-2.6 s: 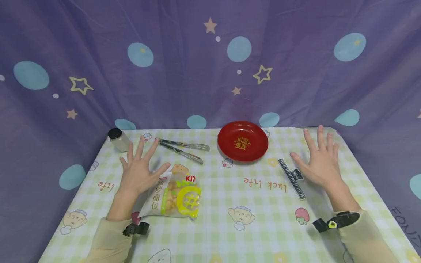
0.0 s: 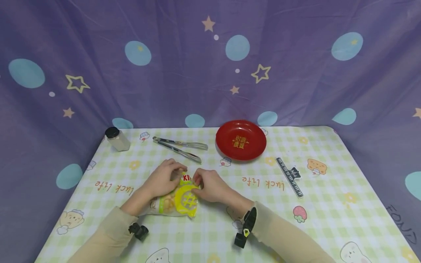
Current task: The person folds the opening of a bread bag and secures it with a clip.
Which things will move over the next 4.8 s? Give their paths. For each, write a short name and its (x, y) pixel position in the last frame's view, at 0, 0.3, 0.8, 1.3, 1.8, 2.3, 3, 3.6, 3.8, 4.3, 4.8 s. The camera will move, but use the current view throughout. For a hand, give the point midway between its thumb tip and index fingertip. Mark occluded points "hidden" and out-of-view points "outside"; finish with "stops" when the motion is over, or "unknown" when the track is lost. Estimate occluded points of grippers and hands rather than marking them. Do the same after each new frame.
left hand: (178, 174) (174, 177) (175, 177) (175, 180) (177, 179) (180, 183) (171, 174) (174, 177) stops
right hand: (188, 187) (188, 188) (188, 189) (187, 186) (186, 188) (186, 188) (186, 186) (190, 185) (201, 177) (247, 151) (278, 149)

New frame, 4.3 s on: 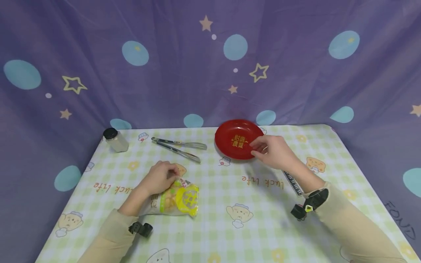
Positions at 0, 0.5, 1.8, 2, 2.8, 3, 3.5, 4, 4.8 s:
black piano-pattern bag clip: (291, 178) (291, 178) (289, 176) (290, 175) (286, 167) (282, 164) (260, 161) (239, 168) (215, 186)
right hand: (246, 151) (277, 147) (288, 171) (287, 170) (280, 159) (274, 157) (253, 154) (233, 162) (207, 178)

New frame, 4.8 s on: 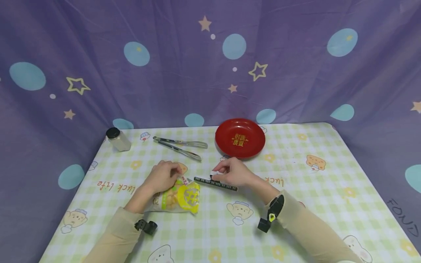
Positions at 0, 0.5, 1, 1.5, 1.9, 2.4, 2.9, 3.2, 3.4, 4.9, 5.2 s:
black piano-pattern bag clip: (215, 183) (214, 185) (211, 188) (209, 189) (209, 189) (208, 190) (208, 190) (208, 191) (208, 192) (201, 188) (200, 188)
left hand: (175, 175) (175, 176) (174, 175) (174, 175) (175, 175) (172, 173) (171, 192) stops
right hand: (208, 176) (208, 176) (204, 179) (202, 180) (202, 182) (203, 183) (204, 182) (205, 183) (205, 184) (198, 182) (196, 182)

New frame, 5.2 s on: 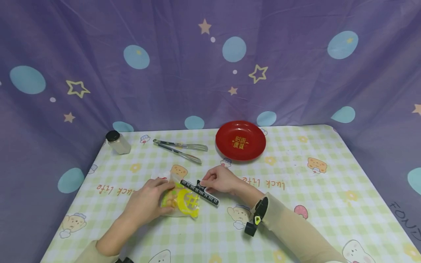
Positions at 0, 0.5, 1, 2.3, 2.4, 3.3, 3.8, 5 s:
black piano-pattern bag clip: (200, 191) (198, 191) (198, 190) (193, 187) (193, 187) (190, 185) (188, 184) (186, 183)
right hand: (197, 185) (196, 184) (194, 183) (190, 181) (190, 181) (187, 179) (186, 178) (183, 177)

